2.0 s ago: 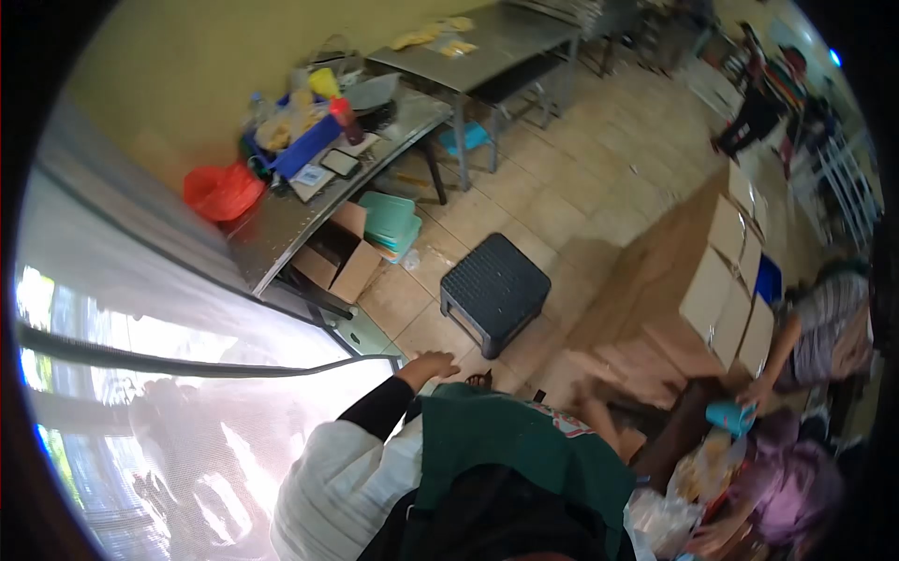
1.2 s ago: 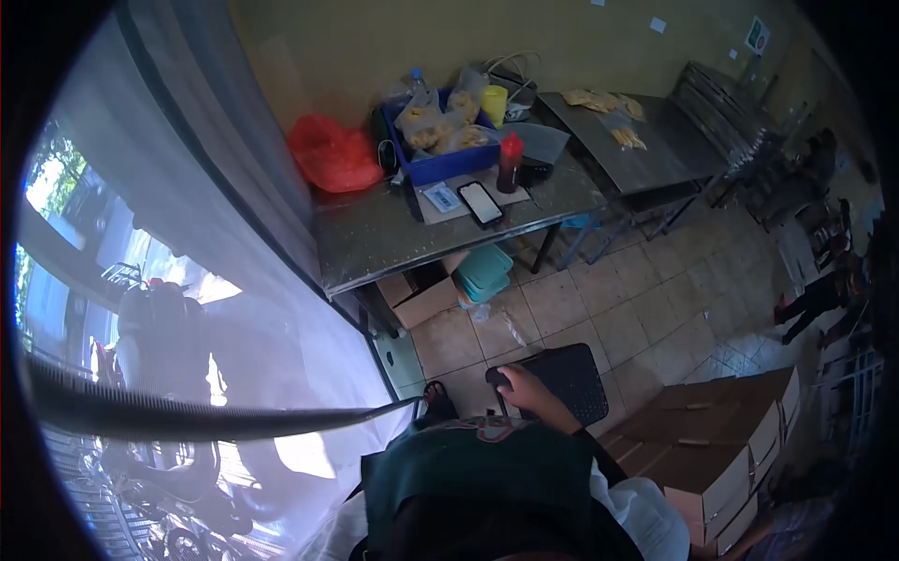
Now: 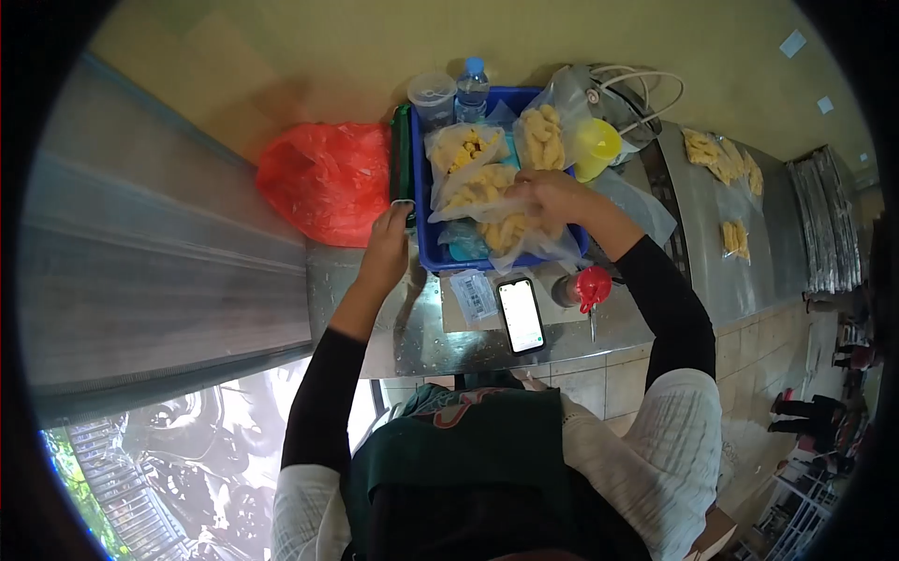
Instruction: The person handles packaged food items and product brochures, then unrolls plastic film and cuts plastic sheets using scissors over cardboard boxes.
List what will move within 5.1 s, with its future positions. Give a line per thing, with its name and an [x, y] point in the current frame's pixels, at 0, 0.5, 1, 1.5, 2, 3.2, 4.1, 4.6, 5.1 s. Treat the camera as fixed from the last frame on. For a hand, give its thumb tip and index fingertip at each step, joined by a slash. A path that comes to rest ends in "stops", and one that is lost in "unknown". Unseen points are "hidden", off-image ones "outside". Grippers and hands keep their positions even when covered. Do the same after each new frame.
clear bag of yellow snacks: [465, 147] [467, 145] [445, 112] [354, 262] [540, 459] outside outside outside outside
clear bag of yellow snacks: [520, 234] [520, 225] [545, 208] [719, 454] outside outside outside outside outside
left hand: [409, 238]/[407, 206] [448, 180]/[452, 165] [396, 73]/[403, 64] [369, 298]/[369, 226] [565, 541]/[564, 520] outside outside outside outside
right hand: [534, 207]/[514, 191] [545, 255]/[547, 224] [583, 165]/[581, 159] [730, 416]/[750, 412] outside outside outside outside outside

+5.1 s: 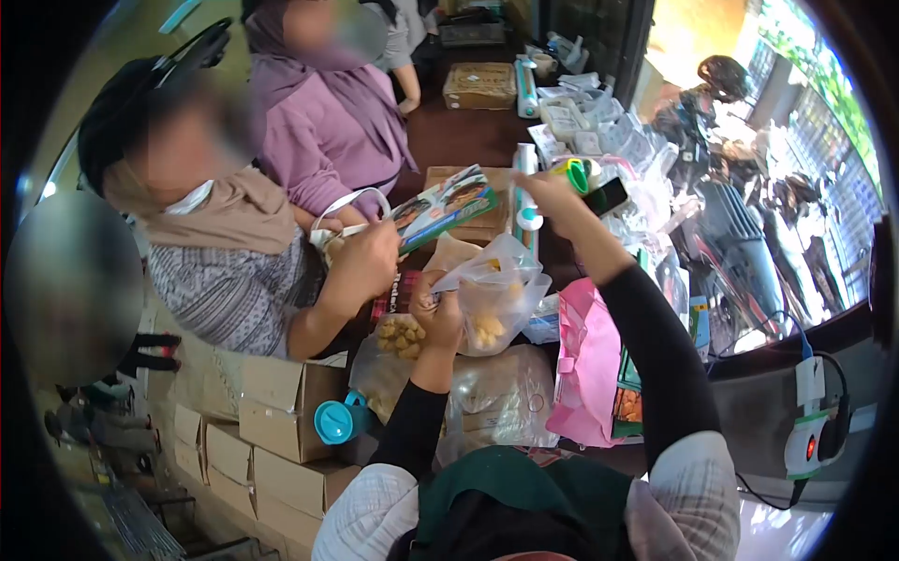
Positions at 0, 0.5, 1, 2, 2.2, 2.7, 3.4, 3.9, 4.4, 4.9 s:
clear bag of yellow snacks: [489, 302] [461, 288] [469, 285] [472, 309] stops
clear bag of yellow snacks: [461, 266] hidden hidden [515, 286] [457, 155] stops
stack of green Sahl fish-dish pouches: [442, 208] [441, 220] [437, 173] [659, 324] [650, 328] [658, 329] [372, 422] [312, 482] [299, 490] [291, 500]
stack of green Sahl fried-snack pouches: [652, 332] [652, 332] [652, 332] [652, 332] [652, 332] [652, 332] [647, 352] [653, 350] stops
left hand: [455, 277]/[449, 278] [565, 414]/[562, 397] [552, 412]/[565, 388] [485, 317]/[471, 304] [609, 340]/[598, 332] [637, 318]/[625, 305] [428, 396]/[452, 395] [345, 464]/[357, 464] [324, 474]/[336, 470] [307, 475]/[315, 473]
right hand: [514, 175]/[523, 190] [467, 217]/[474, 211] [458, 182]/[460, 179] [667, 370]/[668, 349] [645, 383]/[647, 358] [664, 356]/[681, 351] [613, 364]/[653, 343] [647, 364]/[652, 351] [610, 373]/[634, 342] [620, 370]/[638, 337]

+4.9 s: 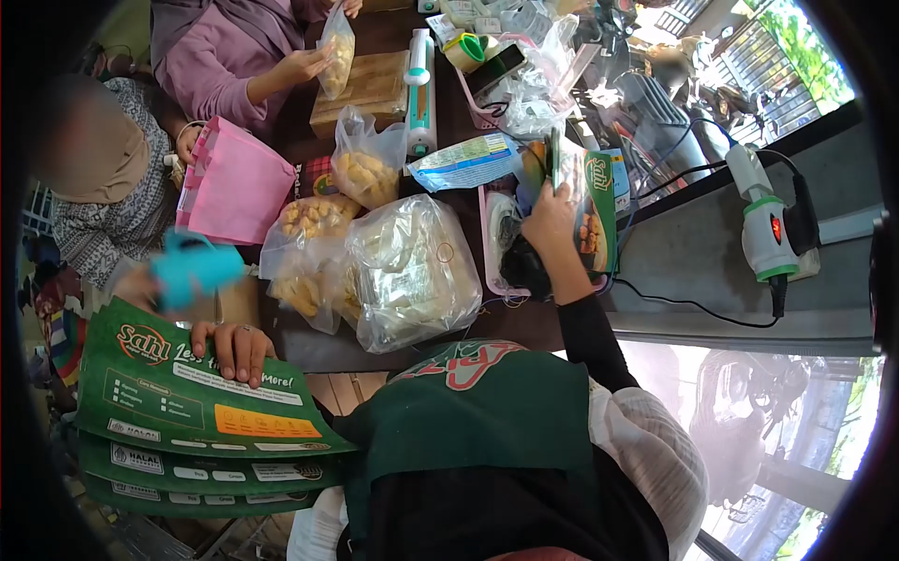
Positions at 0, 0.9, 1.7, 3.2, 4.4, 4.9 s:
stack of green Sahl fish-dish pouches: [204, 410] [215, 381] [220, 369] [224, 353] [228, 345] [231, 340]
stack of green Sahl fried-snack pouches: [579, 203] [567, 168] [585, 163] stops
left hand: [198, 359]/[202, 350] [203, 336]/[208, 324] [211, 331]/[217, 317] [218, 314]/[223, 302] [222, 310]/[230, 295] [225, 301]/[237, 288]
right hand: [537, 216]/[551, 179] [550, 235]/[541, 225] [542, 215]/[531, 201] [571, 203]/[556, 184] [551, 203]/[544, 155] [552, 194]/[541, 168]

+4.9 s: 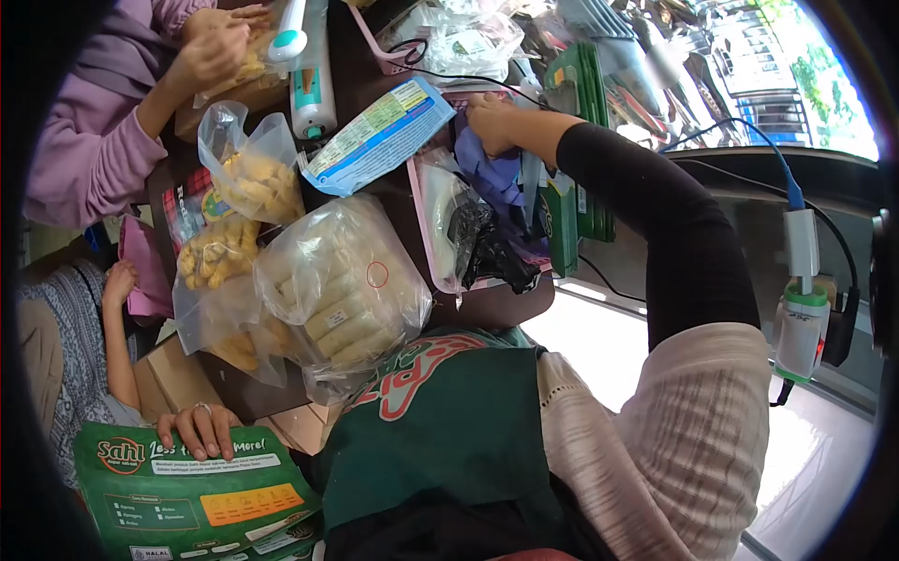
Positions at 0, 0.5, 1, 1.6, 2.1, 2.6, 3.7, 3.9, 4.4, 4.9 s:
stack of green Sahl fish-dish pouches: [199, 494] [194, 495] [193, 500] [187, 494] [166, 426] [188, 292] [290, 348] [240, 360] [174, 460] [169, 467]
blue and white plastic packet: [378, 136] [358, 144] stops
left hand: [170, 451]/[172, 440] [168, 451]/[170, 439] [170, 455]/[170, 441] [172, 452]/[172, 438] [176, 399]/[176, 365] [195, 353]/[193, 301] [304, 336]/[256, 320] [279, 359]/[246, 340] [160, 432]/[161, 432] [165, 439]/[159, 431]
right hand: [494, 153]/[475, 119] [427, 154]/[426, 149] [424, 151]/[422, 144] [422, 147]/[414, 137] [431, 158]/[430, 144] [455, 382]/[277, 167] [368, 316]/[359, 295] [340, 344]/[329, 331] outside [429, 3]/outside

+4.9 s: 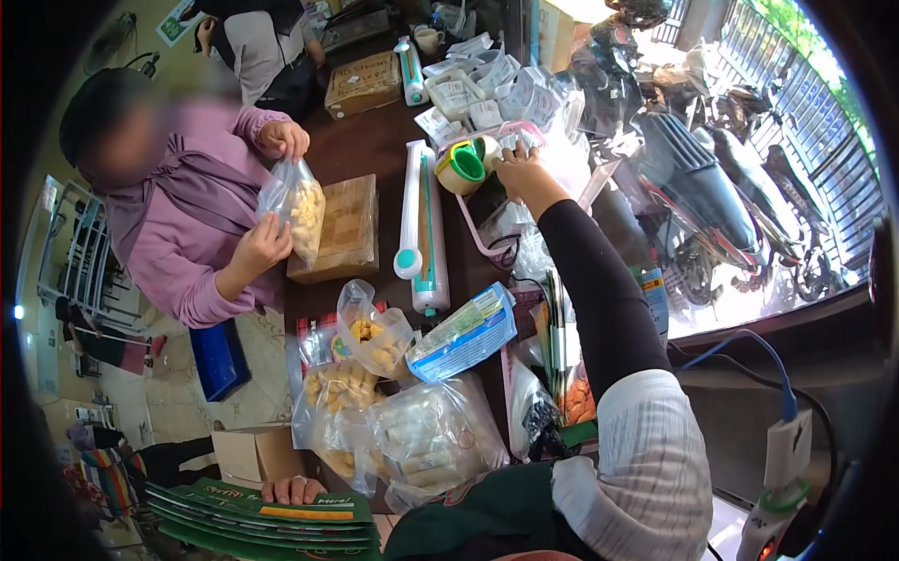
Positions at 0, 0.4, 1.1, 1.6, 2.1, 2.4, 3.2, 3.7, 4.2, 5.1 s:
stack of green Sahl fish-dish pouches: [264, 519] [267, 504] [279, 492] [279, 485] [276, 487] [275, 488] [275, 502] [273, 545] [278, 525] outside
tape roll with green and yellow dispenser: [461, 165] [461, 165] [461, 165] [462, 158] [490, 121] [485, 126] [458, 146] [436, 186] stops
left hand: [269, 503]/[268, 498] [274, 488]/[274, 481] [279, 479]/[282, 472] [285, 476]/[284, 469] [279, 479]/[281, 473] [279, 479]/[281, 475] [278, 491]/[278, 486] [271, 525]/[268, 524] [277, 529]/[278, 510] outside
right hand: [519, 198]/[499, 163] [517, 180]/[510, 160] [523, 220]/[516, 185] [454, 184]/[461, 170] [485, 129]/[494, 120] [490, 138]/[495, 126] [457, 174]/[444, 169] [411, 122]/[421, 103] [304, 519]/[285, 458] outside

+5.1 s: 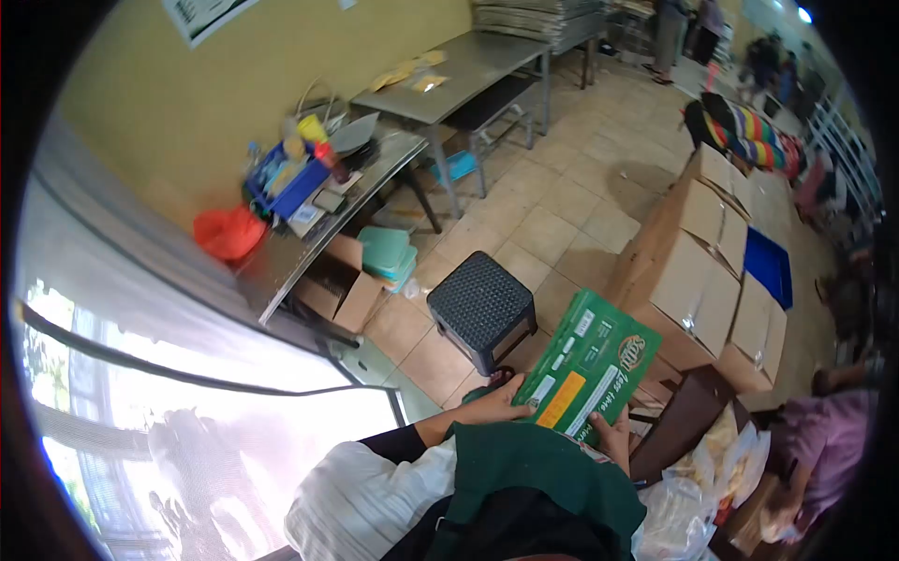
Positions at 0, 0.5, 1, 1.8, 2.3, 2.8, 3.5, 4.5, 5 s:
stack of green Sahl fish-dish pouches: [587, 367] [484, 243] [566, 238] [718, 455] [704, 491] [699, 483] [716, 425] hidden hidden
single green Sahl fish-dish pouch: hidden hidden hidden hidden hidden hidden [679, 303] [583, 301] [540, 330]
roll of plastic film: hidden hidden hidden hidden hidden hidden [826, 305] [774, 345] [789, 375]
left hand: [535, 404]/[539, 372] [453, 285]/[455, 273] [508, 244]/[515, 243] unknown
right hand: [592, 410]/[606, 388] [538, 271]/[523, 262] [604, 267]/[596, 253] [701, 498]/[714, 486] [682, 533]/[691, 527] [685, 516]/[694, 513] [703, 455]/[712, 443] [767, 344]/[776, 341] [781, 359]/[788, 361]

